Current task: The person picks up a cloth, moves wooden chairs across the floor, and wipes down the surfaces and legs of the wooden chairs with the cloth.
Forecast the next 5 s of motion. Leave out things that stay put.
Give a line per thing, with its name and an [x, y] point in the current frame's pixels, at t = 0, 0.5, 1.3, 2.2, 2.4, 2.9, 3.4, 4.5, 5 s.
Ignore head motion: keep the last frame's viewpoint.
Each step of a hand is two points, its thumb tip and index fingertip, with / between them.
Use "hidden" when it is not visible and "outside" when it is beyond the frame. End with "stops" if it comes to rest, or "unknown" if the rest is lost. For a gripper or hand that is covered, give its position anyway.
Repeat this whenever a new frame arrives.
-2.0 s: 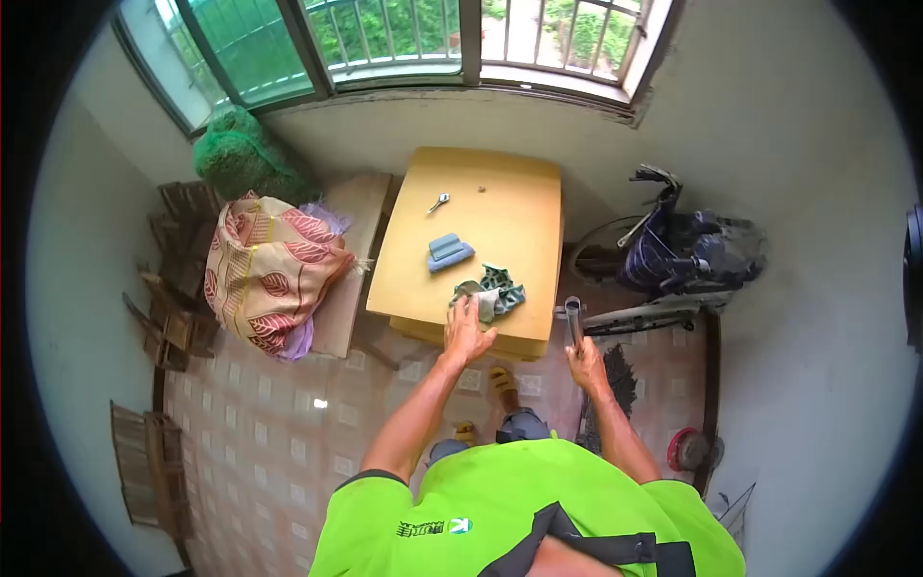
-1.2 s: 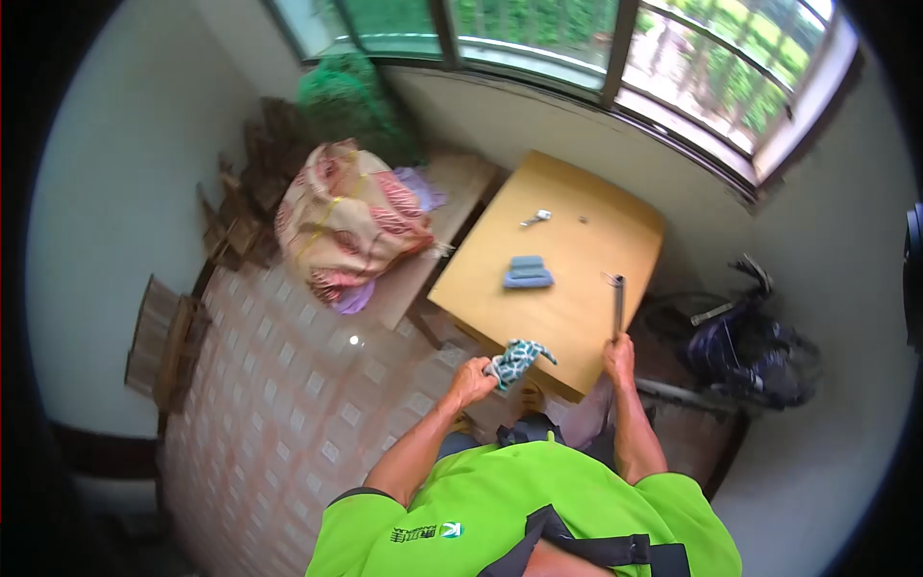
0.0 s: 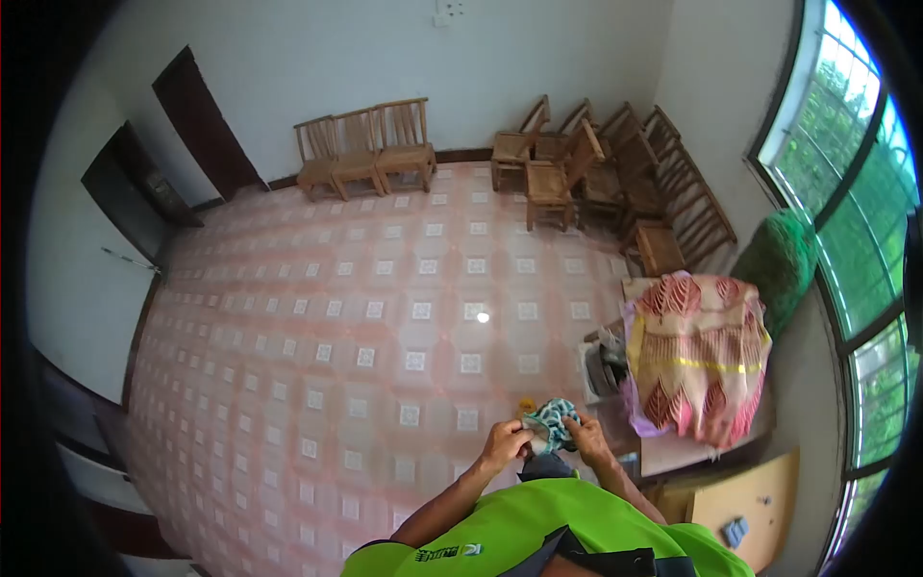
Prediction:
green and white patterned cloth: [549, 424] [513, 282] [593, 175] [594, 162] [574, 152] [507, 143] [485, 175] [275, 303] [284, 292]
small wooden slat-back chair: [558, 180] [558, 180] [558, 180] [563, 183] [552, 181] [519, 175] [515, 220] [278, 353] [397, 402]
small wooden slat-back chair: [518, 147] [518, 147] [518, 147] [523, 135] [519, 134] [490, 130] [463, 151] [404, 310] [361, 361]
left hand: [532, 431]/[533, 438] [511, 293]/[513, 298] [476, 185]/[477, 190] [550, 119]/[543, 121] [540, 120]/[535, 120] [494, 116]/[493, 119] [453, 131]/[452, 134] [394, 277]/[407, 279] [360, 322]/[364, 330]
right hand: [563, 420]/[556, 420] [509, 279]/[505, 277] [592, 176]/[601, 167] [588, 157]/[595, 160] [569, 148]/[577, 152] [502, 140]/[510, 144] [485, 170]/[492, 178] [271, 309]/[277, 311] [282, 307]/[286, 303]

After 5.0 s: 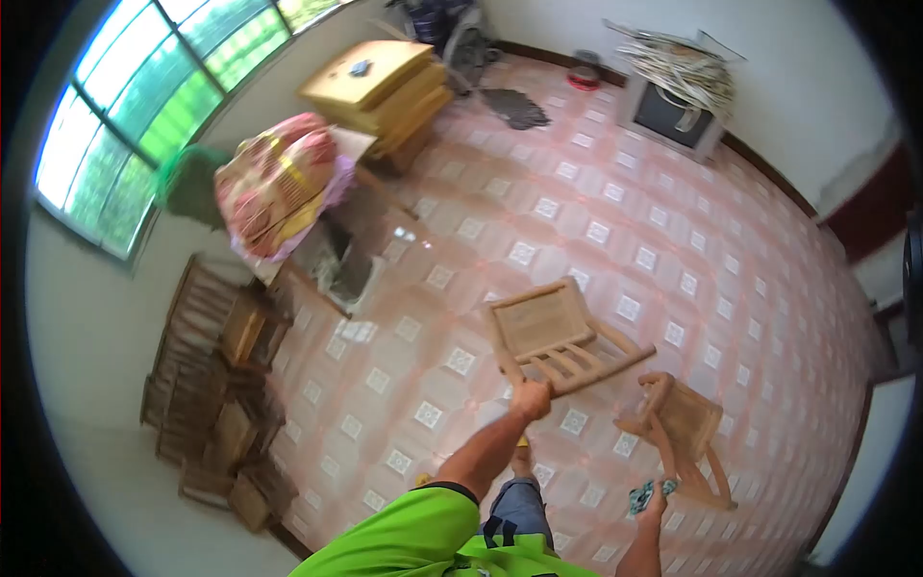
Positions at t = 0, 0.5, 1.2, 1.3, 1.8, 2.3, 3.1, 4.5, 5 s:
green and white patterned cloth: [649, 495] [479, 460] [227, 388] [202, 379] [189, 383] [194, 443] [315, 528] [486, 550] [507, 488]
darker wooden slat-back chair: [228, 430] [228, 430] [228, 430] [228, 430] [222, 415] [222, 442] [364, 480] [557, 506] [575, 498]
small wooden slat-back chair: [248, 493] [248, 493] [248, 493] [248, 493] [241, 498] [258, 500] [246, 492] [406, 278] [503, 197]
left hand: [543, 401]/[543, 393] [357, 483]/[360, 476] [294, 523]/[298, 525] [284, 522]/[287, 525] [195, 474]/[203, 479] [201, 473]/[208, 470] [201, 458]/[205, 453] [378, 262]/[374, 269] [495, 203]/[487, 195]
right hand: [659, 478]/[652, 482] [469, 451]/[474, 447] [222, 390]/[225, 383] [199, 381]/[200, 376] [186, 388]/[187, 380] [192, 445]/[194, 440] [307, 526]/[322, 524] [499, 556]/[502, 554] [524, 478]/[524, 482]

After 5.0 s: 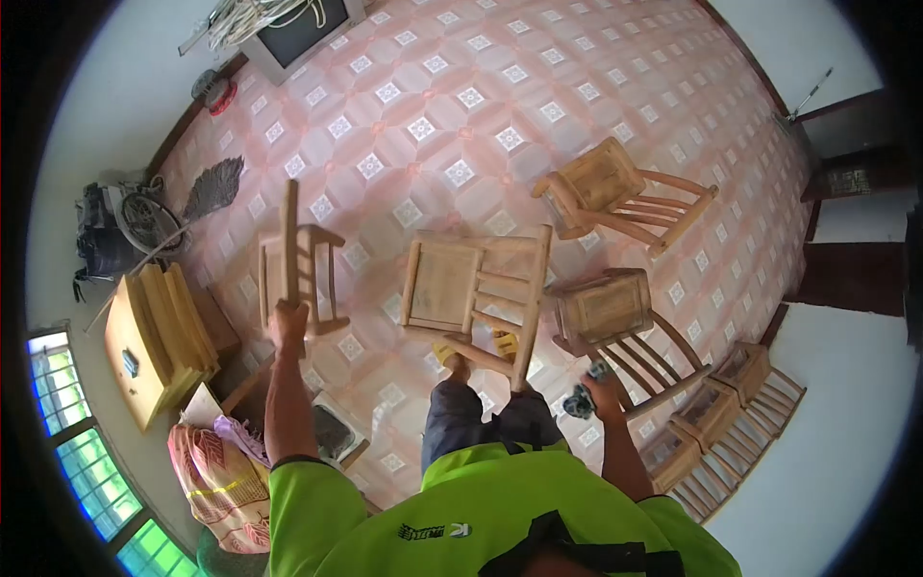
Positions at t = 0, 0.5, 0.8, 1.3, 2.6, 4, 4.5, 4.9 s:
green and white patterned cloth: [586, 395] [502, 341] [497, 307] [665, 246] [505, 20] [551, 12] [522, 8] outside
small wooden slat-back chair: [617, 196] [617, 196] [617, 196] [613, 190] [447, 60] [462, 38] stops
small wooden slat-back chair: [469, 296] [469, 296] [417, 276] [419, 262] [441, 268] [485, 257] stops
small wooden slat-back chair: [296, 274] [322, 247] stops
left hand: [302, 307]/[290, 308] [349, 299]/[326, 278] [424, 331]/[399, 310] [416, 300]/[398, 293] [479, 275]/[462, 281] [636, 119]/[630, 128] [632, 103]/[625, 106] [658, 102]/[650, 99]
right hand: [583, 378]/[586, 377] [483, 328]/[491, 323] [496, 288]/[498, 289] [662, 221]/[658, 229] [489, 18]/[493, 22] [572, 15]/[563, 23] [548, 8]/[543, 16] outside

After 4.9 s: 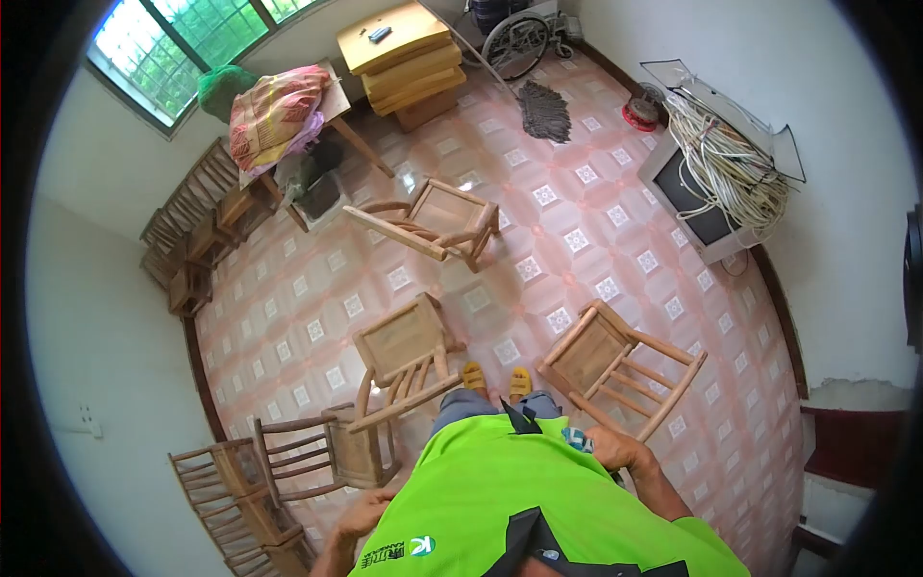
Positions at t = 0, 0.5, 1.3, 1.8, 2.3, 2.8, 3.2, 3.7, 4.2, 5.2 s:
green and white patterned cloth: [577, 439] [605, 450] [672, 335] [653, 351] [650, 343] [647, 336] [645, 331] [590, 216] [550, 234] [506, 191]
small wooden slat-back chair: [613, 368] [613, 368] [635, 346] [560, 357] hidden hidden hidden hidden hidden hidden
small wooden slat-back chair: [437, 224] [437, 224] [437, 224] [437, 224] [437, 223] [438, 225] [438, 225] [434, 227] [437, 219] [511, 210]
left hand: [402, 509]/[412, 506] [411, 470]/[420, 469] [499, 375]/[503, 381] [416, 237]/[406, 253] [407, 249]/[396, 251] [414, 244]/[405, 243] [411, 244]/[407, 244] [411, 248]/[401, 250] [419, 238]/[398, 241] [500, 205]/[491, 198]
right hand: [569, 466]/[564, 461] [583, 461]/[578, 451] [662, 332]/[667, 332] [646, 347]/[652, 343] [631, 341]/[637, 340] [633, 346]/[638, 345] [633, 325]/[642, 325] [590, 206]/[588, 205] [542, 221]/[542, 222] [517, 190]/[507, 181]

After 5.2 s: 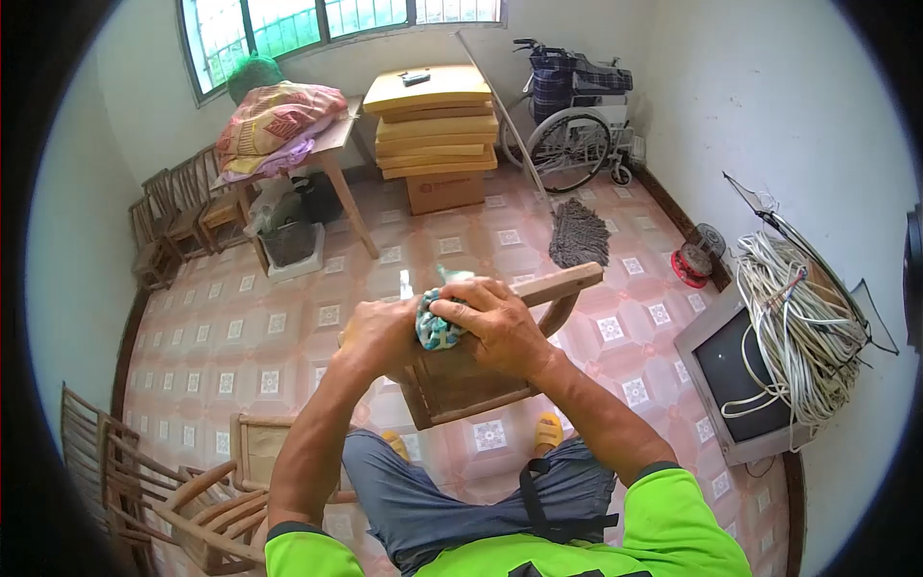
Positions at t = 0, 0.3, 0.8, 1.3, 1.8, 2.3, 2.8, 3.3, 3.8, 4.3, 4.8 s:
green and white patterned cloth: [438, 319] [505, 258] [464, 263] [383, 279] [396, 271] [390, 273] [339, 301] [442, 261] [481, 247] [503, 236] [408, 271]
small wooden slat-back chair: [476, 353] [465, 342] [464, 340] [458, 339] [463, 342] [463, 336] [470, 338] [467, 334] [463, 330] [461, 327] [466, 321]
left hand: [429, 343]/[419, 323] [396, 331]/[369, 313] [392, 321]/[363, 304] [392, 314]/[362, 296] [388, 307]/[360, 290] [388, 306]/[364, 296] [393, 313]/[386, 311] [392, 311]/[391, 314] [388, 302]/[385, 305] [355, 257]/[358, 256] [403, 253]/[386, 260]
right hand: [465, 325]/[446, 299] [513, 272]/[498, 251] [463, 273]/[470, 265] [393, 288]/[389, 276] [405, 318]/[400, 301] [384, 302]/[377, 259] [364, 323]/[337, 294] [448, 291]/[431, 262] [465, 280]/[472, 242] [486, 267]/[489, 232] [384, 317]/[384, 278]

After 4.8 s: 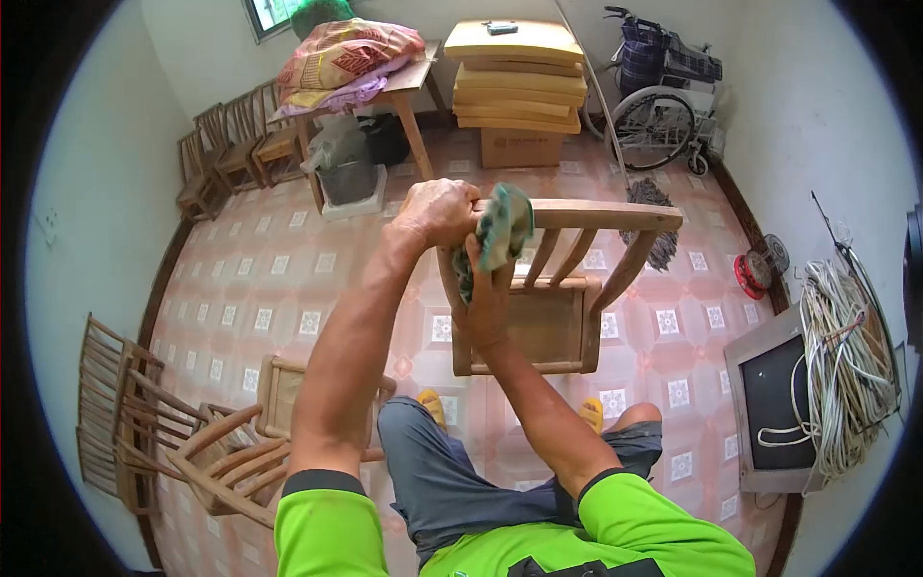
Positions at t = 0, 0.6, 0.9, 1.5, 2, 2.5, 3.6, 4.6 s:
green and white patterned cloth: [498, 234] [464, 288] [493, 364] [517, 323] [475, 290] [498, 339] [571, 306] [619, 275]
small wooden slat-back chair: [537, 291] [522, 289] [526, 290] [566, 307] [549, 316] [549, 319] [555, 328] [565, 327]
left hand: [495, 212]/[472, 216] [494, 208]/[448, 223] [494, 204]/[448, 218] [536, 231]/[483, 233] [543, 239]/[485, 241] [549, 244]/[486, 247] [551, 259]/[487, 258] [552, 267]/[488, 264]
right hand: [460, 281]/[470, 237] [440, 318]/[441, 279] [488, 388]/[482, 361] [509, 317]/[522, 297] [446, 290]/[478, 260] [492, 338]/[506, 325] [565, 299]/[574, 289] [600, 270]/[624, 258]

